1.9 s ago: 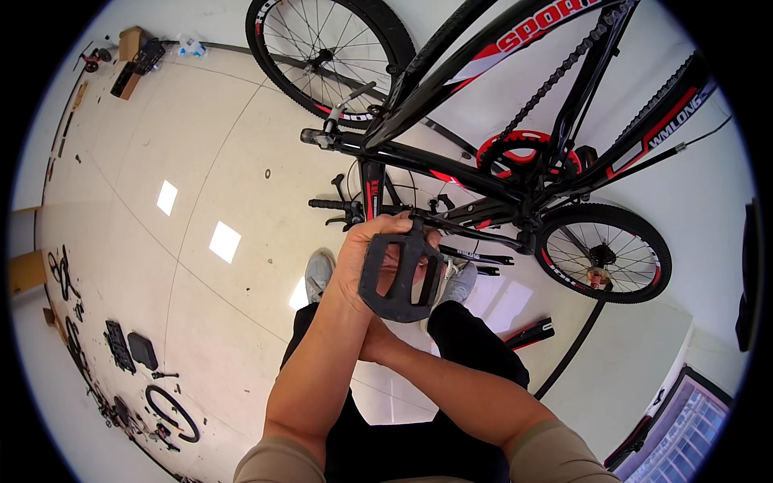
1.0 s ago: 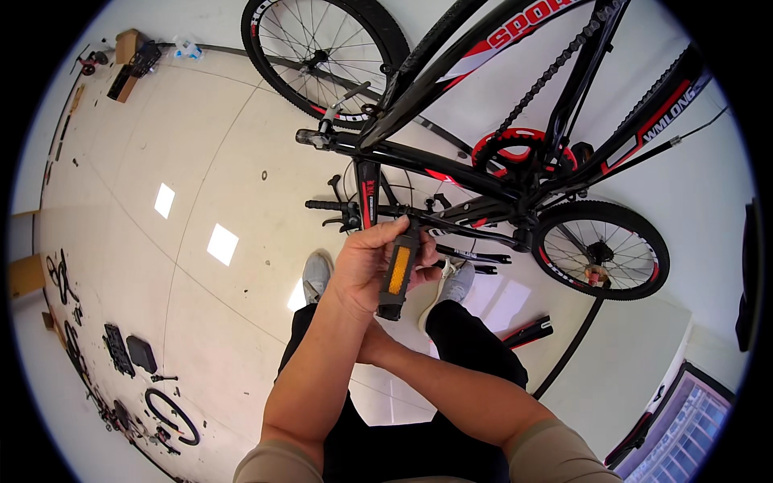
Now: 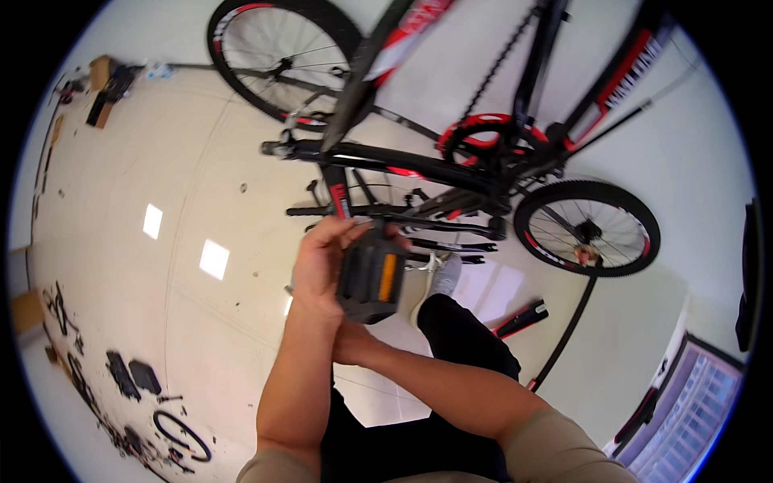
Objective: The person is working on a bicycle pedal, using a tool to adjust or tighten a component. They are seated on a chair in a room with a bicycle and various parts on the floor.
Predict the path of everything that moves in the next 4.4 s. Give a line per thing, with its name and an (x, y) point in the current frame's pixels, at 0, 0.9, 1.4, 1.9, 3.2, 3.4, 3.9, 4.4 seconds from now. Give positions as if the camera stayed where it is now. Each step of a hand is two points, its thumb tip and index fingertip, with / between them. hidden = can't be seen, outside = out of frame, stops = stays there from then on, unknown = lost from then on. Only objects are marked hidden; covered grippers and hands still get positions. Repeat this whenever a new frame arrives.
left hand: (343, 215)/(390, 224) (352, 226)/(364, 227) (357, 215)/(411, 220) (369, 211)/(402, 232) (358, 228)/(378, 232) (357, 228)/(376, 230) (348, 229)/(381, 233) (348, 221)/(393, 226)
right hand: (304, 340)/(303, 328) (311, 335)/(317, 324) (310, 352)/(305, 329) (317, 353)/(314, 330) (297, 342)/(299, 323) (301, 343)/(304, 326) (307, 343)/(306, 325) (313, 349)/(311, 325)

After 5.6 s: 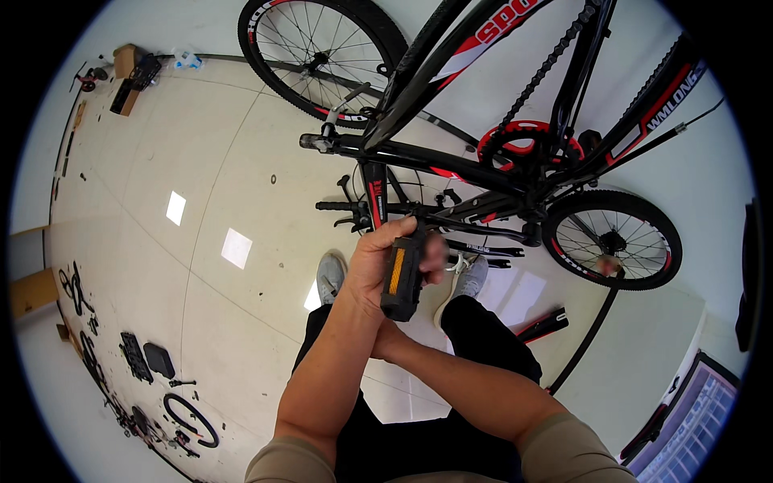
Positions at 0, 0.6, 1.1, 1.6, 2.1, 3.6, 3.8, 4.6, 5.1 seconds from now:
left hand: (401, 216)/(425, 234) (400, 213)/(431, 227) (409, 221)/(420, 226) (399, 229)/(404, 232) (379, 228)/(399, 226) (400, 223)/(426, 234) (400, 223)/(426, 235) (404, 228)/(420, 236) (403, 230)/(414, 232)

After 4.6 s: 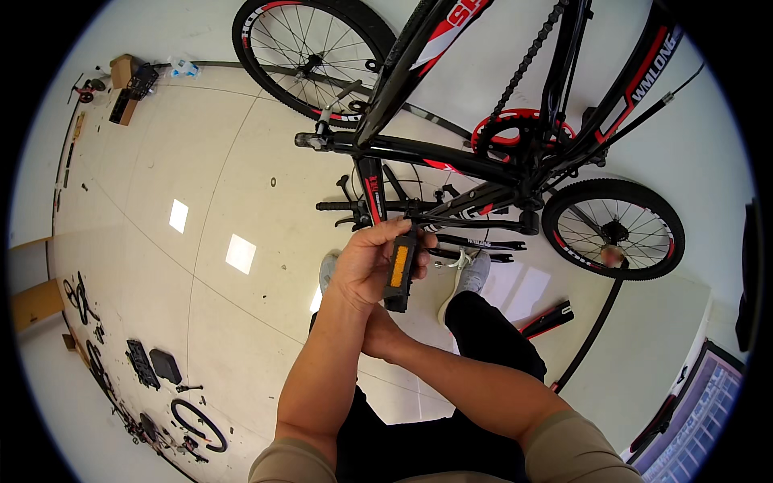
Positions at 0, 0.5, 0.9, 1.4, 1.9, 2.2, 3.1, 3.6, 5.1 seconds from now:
right hand: (331, 330)/(335, 311) (331, 327)/(346, 301) (326, 326)/(340, 297) (325, 325)/(338, 296) (336, 325)/(341, 312) (333, 325)/(339, 307) (333, 324)/(338, 307) (332, 324)/(338, 307) (335, 310)/(335, 305)

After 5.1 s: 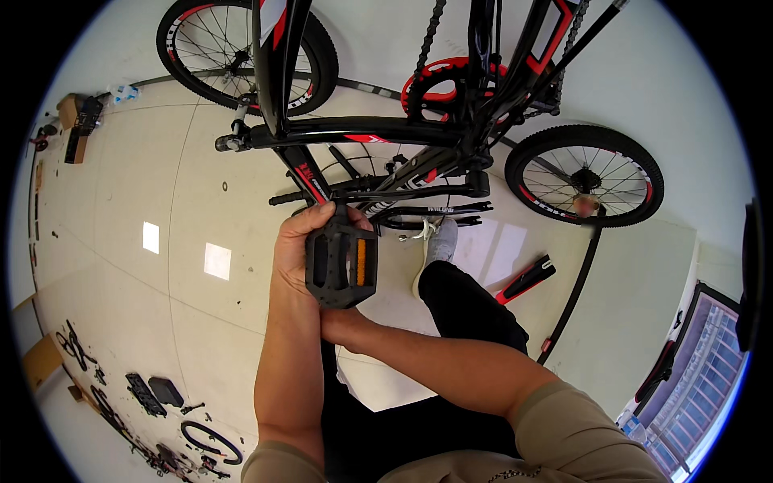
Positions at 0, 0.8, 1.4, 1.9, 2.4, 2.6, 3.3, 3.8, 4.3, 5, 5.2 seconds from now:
black bicycle pedal with orange reflectors: (341, 263) (347, 263) (348, 258) (357, 254) (361, 255) (356, 258) stops
left hand: (325, 202)/(354, 213) (329, 206)/(352, 210) (330, 203)/(362, 209) (344, 199)/(364, 206) (348, 203)/(372, 210) (338, 202)/(366, 214) (335, 209)/(360, 214) (332, 210)/(359, 211) (334, 203)/(359, 207) (338, 206)/(364, 213) (337, 205)/(358, 214)
right hand: (297, 307)/(299, 302) (303, 320)/(305, 315) (305, 322)/(309, 310) (308, 306)/(315, 303) (305, 313)/(313, 309) (304, 321)/(311, 313) (302, 319)/(311, 315) (306, 321)/(317, 318) (306, 318)/(314, 324) (308, 318)/(313, 317) (306, 315)/(310, 316)

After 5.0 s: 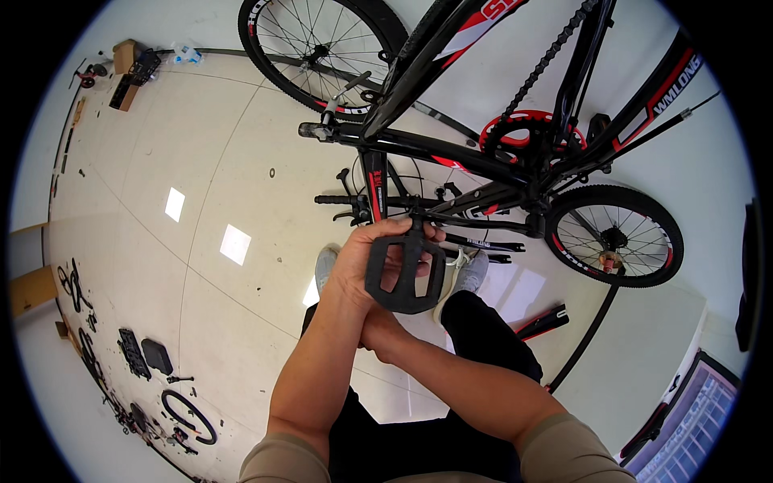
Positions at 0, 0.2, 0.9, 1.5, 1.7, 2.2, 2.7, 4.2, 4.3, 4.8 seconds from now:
black bicycle pedal with orange reflectors: (405, 272) (405, 271) (410, 267) (413, 269) (414, 268) (407, 272) (407, 272) (418, 274) (412, 279) (389, 355)
yellow-handled pliers: hidden hidden hidden hidden hidden hidden hidden (356, 336) (353, 325) (399, 347)
left hand: (406, 217)/(427, 229) (403, 216)/(420, 228) (409, 218)/(435, 229) (406, 217)/(426, 226) (407, 218)/(424, 227) (403, 218)/(417, 228) (399, 217)/(423, 231) (403, 229)/(411, 221) (396, 238)/(405, 229) (359, 317)/(375, 309)
right hand: (338, 318)/(343, 318) (338, 314)/(342, 317) (341, 315)/(347, 319) (341, 311)/(347, 317) (340, 309)/(346, 317) (340, 315)/(347, 323) (339, 316)/(348, 324) (345, 311)/(347, 315) (349, 306)/(351, 311) (384, 309)/(392, 321)

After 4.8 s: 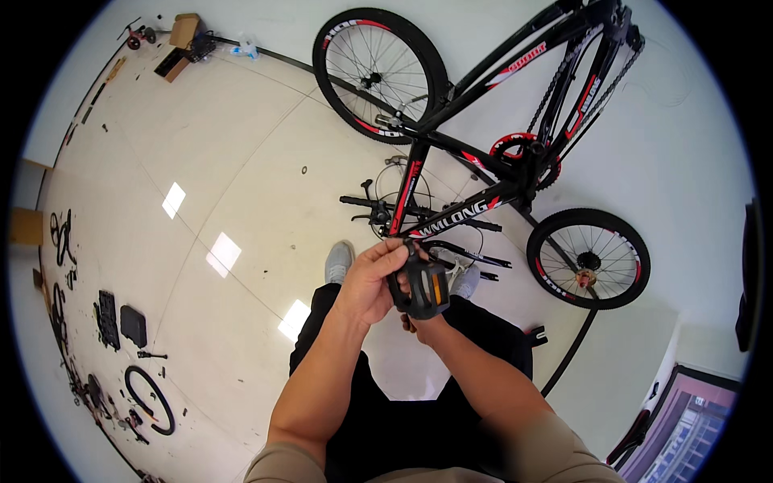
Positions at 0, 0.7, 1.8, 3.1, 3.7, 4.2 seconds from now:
black bicycle pedal with orange reflectors: (420, 286) (380, 346) (371, 352) (356, 335) (357, 338) (385, 367)
yellow-handled pliers: (406, 321) (469, 398) (549, 408) (585, 450) (591, 452) outside
left hand: (402, 247)/(413, 246) (362, 321)/(372, 316) (355, 326)/(373, 331) (345, 304)/(357, 312) (347, 312)/(360, 318) (364, 347)/(382, 345)
right hand: (398, 282)/(402, 298) (440, 351)/(437, 344) (535, 403)/(530, 408) (583, 448)/(578, 445) (594, 455)/(588, 450) (609, 406)/(612, 393)

